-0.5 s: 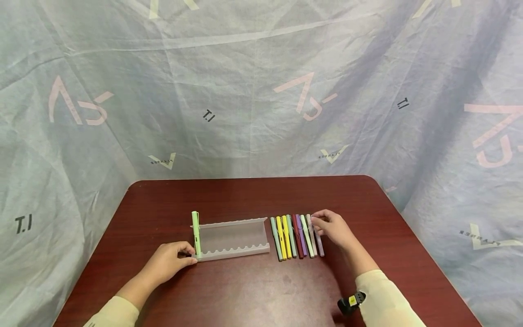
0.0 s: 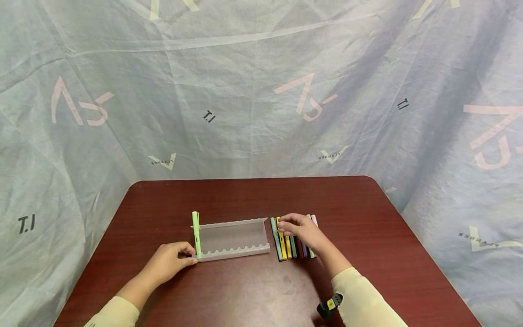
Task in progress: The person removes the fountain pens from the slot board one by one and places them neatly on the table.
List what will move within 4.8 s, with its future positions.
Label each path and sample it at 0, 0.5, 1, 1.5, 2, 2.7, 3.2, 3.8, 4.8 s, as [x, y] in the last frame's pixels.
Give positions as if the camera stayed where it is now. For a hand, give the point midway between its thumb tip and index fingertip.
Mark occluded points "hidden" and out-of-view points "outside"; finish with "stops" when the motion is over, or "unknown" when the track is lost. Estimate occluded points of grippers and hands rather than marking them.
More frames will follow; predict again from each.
light green fountain pen: [197, 234] [197, 234] [197, 234] [197, 234] [197, 234] [197, 231] [207, 232] [226, 232] [254, 229]
right hand: [283, 223] [253, 230] [231, 234] [211, 237] [199, 239] [196, 237] [207, 237] [226, 236] [254, 231]

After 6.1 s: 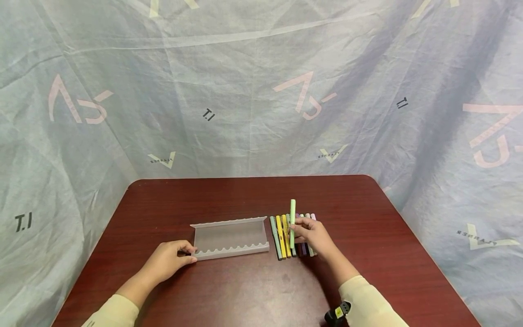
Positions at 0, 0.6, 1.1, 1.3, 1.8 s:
light green fountain pen: [293, 224] [318, 224] [323, 233] stops
right hand: [293, 225] [319, 224] [324, 234] stops

